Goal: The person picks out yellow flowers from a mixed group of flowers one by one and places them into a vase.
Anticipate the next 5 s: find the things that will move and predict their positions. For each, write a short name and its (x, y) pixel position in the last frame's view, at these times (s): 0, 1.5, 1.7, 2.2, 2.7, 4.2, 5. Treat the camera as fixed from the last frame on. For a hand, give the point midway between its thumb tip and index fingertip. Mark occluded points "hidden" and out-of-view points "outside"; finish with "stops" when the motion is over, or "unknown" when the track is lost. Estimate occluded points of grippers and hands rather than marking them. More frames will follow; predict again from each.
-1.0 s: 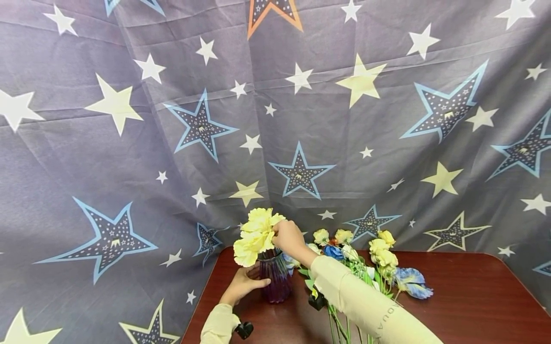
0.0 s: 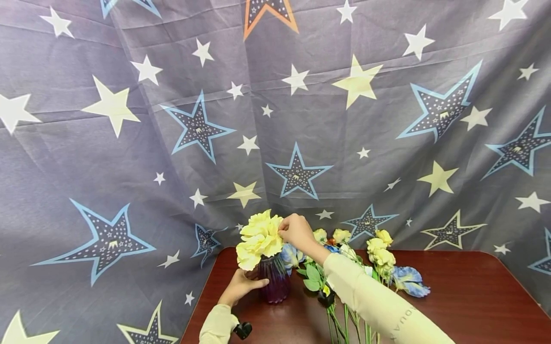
right hand: (272, 232) (309, 227) (317, 229) (334, 231) (349, 235) (380, 287) (375, 299)

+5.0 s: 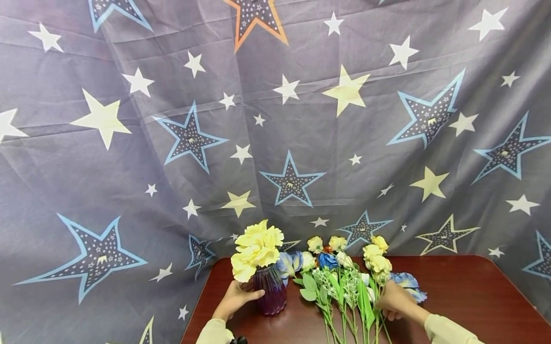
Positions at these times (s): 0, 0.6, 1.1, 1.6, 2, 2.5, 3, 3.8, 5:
branching spray of small yellow roses: (375, 262) (375, 262) (375, 262) (375, 262) (375, 262) (376, 257) (376, 257) (376, 258) (369, 238)
right hand: (373, 307) (372, 310) (370, 311) (370, 309) (367, 307) (365, 307) (371, 307) (373, 309) (370, 294)

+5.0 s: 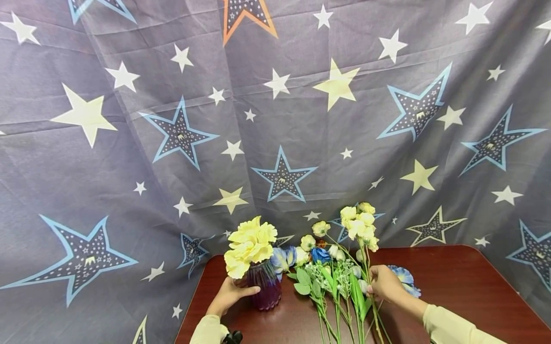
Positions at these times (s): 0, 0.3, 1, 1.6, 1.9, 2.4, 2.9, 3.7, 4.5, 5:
branching spray of small yellow roses: (359, 231) (356, 229) (351, 224) (343, 227) (347, 219) (367, 204) (384, 185) (365, 166) (335, 175) (331, 179)
right hand: (363, 286) (362, 282) (362, 276) (370, 277) (368, 271) (370, 259) (363, 240) (328, 219) (293, 221) (288, 221)

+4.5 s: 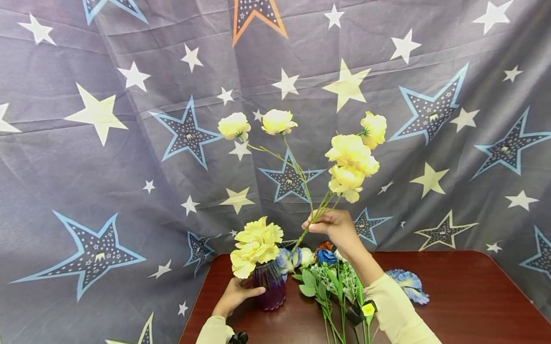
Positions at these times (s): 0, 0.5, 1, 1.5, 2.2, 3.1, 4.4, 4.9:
branching spray of small yellow roses: (343, 177) (338, 181) (324, 178) (334, 173) (347, 171) (337, 185) (287, 193) (278, 200)
right hand: (300, 222) (294, 222) (286, 221) (292, 217) (297, 213) (289, 221) (270, 237) (266, 243)

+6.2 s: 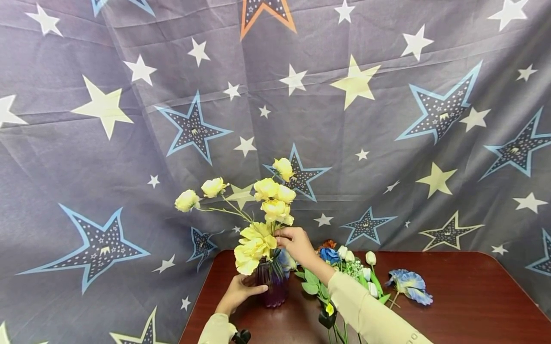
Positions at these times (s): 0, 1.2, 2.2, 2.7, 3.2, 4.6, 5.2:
branching spray of small yellow roses: (269, 206) (258, 211) stops
left hand: (258, 276) (258, 275) (257, 275) (257, 275) (257, 275) (249, 271) (225, 254)
right hand: (268, 236) (270, 236) (270, 237) (269, 238) (270, 238) (295, 228) (324, 228)

